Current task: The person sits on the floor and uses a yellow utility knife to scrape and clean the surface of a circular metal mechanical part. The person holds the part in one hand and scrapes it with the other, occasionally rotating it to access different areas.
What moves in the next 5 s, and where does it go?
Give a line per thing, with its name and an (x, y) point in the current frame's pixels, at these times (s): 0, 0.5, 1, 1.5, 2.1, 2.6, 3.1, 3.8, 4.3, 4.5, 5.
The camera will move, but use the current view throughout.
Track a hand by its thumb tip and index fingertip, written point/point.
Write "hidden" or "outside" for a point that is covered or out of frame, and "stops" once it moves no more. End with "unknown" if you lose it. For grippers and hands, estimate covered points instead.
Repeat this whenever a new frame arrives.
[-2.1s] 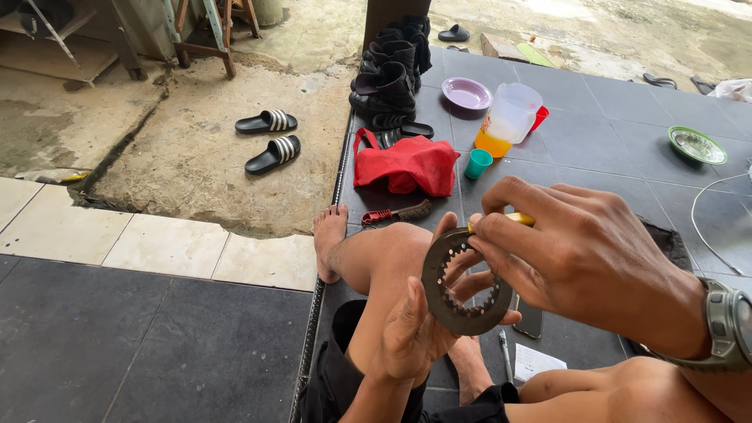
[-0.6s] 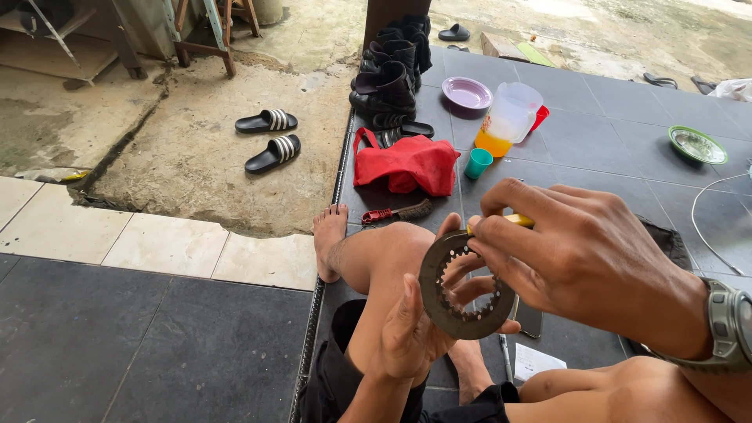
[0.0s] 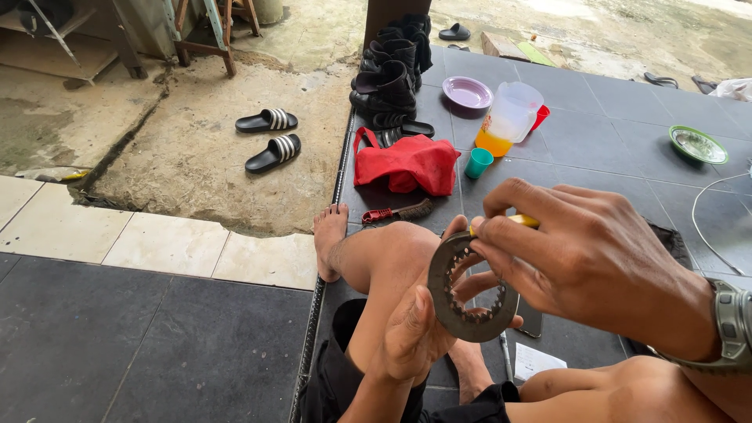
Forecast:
toothed metal ring: (474, 287) (474, 283) (472, 284) (474, 284) (468, 280) (467, 282) (472, 284) (467, 284) stops
yellow utility knife: (519, 221) (514, 229) (511, 231) (519, 221) (518, 216) (504, 233) (511, 223) (505, 233) (506, 225) (496, 244) (508, 226)
left hand: (424, 293)/(461, 223) (435, 292)/(456, 221) (428, 292)/(459, 222) (432, 290)/(460, 222) (415, 270)/(453, 219) (420, 275)/(449, 221) (427, 279)/(461, 223) (419, 276)/(457, 221) (406, 272)/(454, 218) stops
right hand: (483, 247)/(488, 238) (479, 251)/(491, 250) (478, 254)/(484, 252) (486, 243)/(494, 241) (485, 230)/(493, 232) (471, 254)/(484, 252) (476, 241)/(478, 235) (467, 256)/(480, 254) (470, 247)/(478, 238) (465, 268)/(472, 261) (474, 249)/(480, 239)

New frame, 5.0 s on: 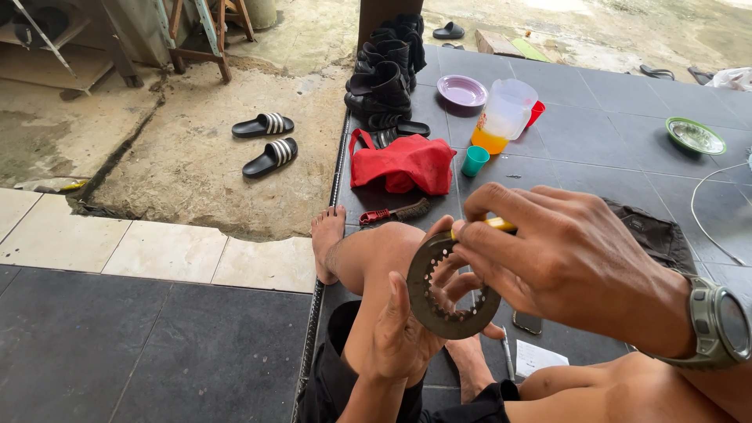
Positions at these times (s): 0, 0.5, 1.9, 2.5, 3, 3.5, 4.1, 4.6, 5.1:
toothed metal ring: (454, 286) (453, 282) (461, 281) (456, 276) (454, 277) (453, 276) (451, 273) stops
yellow utility knife: (496, 224) (489, 234) (501, 216) (492, 220) (483, 235) (480, 232) (481, 223) stops
left hand: (394, 272)/(451, 219) (397, 271)/(448, 218) (418, 288)/(450, 222) (412, 280)/(441, 216) (413, 282)/(440, 219) (411, 280)/(438, 218) (403, 270)/(433, 217) stops
right hand: (463, 248)/(468, 238) (458, 260)/(469, 255) (465, 234)/(467, 227) (457, 241)/(460, 233) (449, 257)/(456, 249) (455, 249)/(465, 249) (454, 236)/(464, 239) (449, 235)/(469, 243) (448, 237)/(461, 234)

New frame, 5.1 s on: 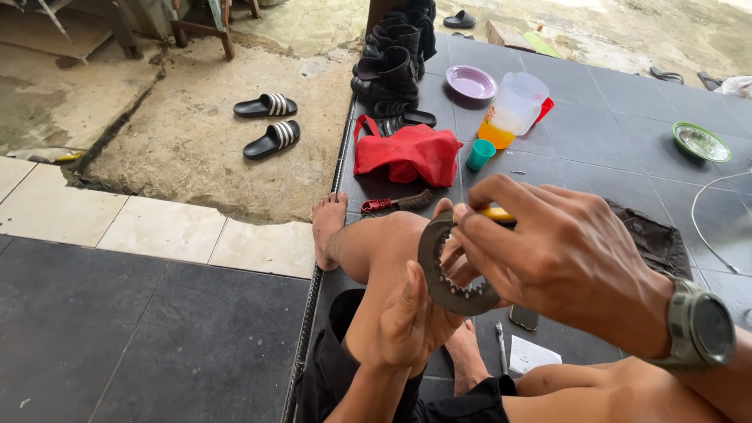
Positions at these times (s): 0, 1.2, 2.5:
right hand: (462, 229)/(475, 227) (455, 226)/(465, 220) (445, 222)/(468, 223)

